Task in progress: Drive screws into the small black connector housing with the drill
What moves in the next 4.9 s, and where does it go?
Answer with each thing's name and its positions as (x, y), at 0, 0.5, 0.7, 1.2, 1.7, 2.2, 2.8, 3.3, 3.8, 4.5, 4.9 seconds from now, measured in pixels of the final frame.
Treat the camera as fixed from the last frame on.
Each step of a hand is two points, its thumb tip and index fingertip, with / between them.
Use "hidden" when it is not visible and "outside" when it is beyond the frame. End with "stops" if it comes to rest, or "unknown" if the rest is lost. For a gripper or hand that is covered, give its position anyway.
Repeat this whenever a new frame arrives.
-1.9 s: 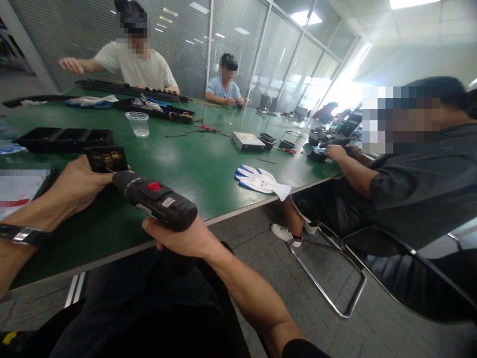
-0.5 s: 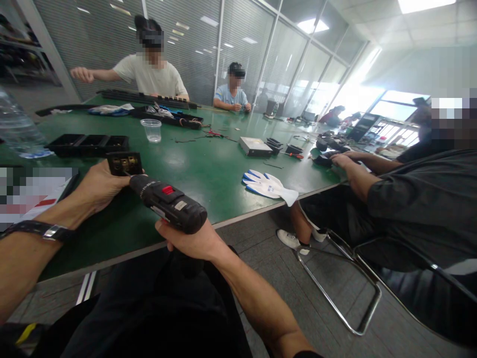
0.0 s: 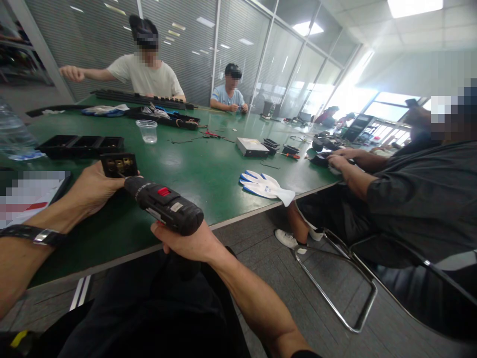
right hand: (153, 231)/(157, 228) (150, 232)/(157, 231) (151, 230)/(161, 241) (151, 229)/(162, 246) (150, 230)/(160, 241) (149, 231)/(160, 246) (147, 230)/(156, 239) (149, 230)/(159, 243) stops

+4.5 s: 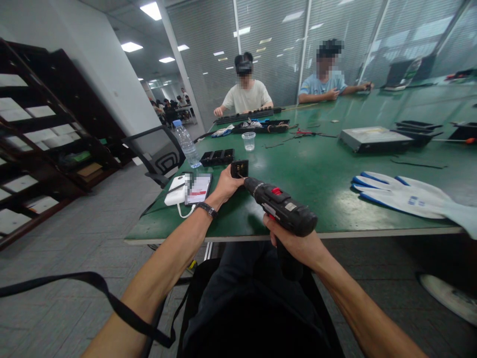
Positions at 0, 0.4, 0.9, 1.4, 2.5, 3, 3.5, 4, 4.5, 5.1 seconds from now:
right hand: (264, 220)/(271, 233) (264, 219)/(272, 233) (265, 219)/(271, 230) (265, 220)/(273, 231) (265, 219)/(274, 235) (266, 219)/(274, 235) (265, 220)/(274, 236) (266, 221)/(269, 222) stops

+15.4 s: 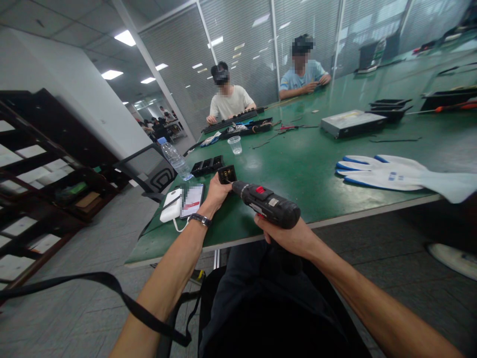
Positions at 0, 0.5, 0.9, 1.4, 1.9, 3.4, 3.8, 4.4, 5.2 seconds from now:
right hand: (256, 222)/(259, 224) (255, 222)/(260, 226) (254, 220)/(262, 232) stops

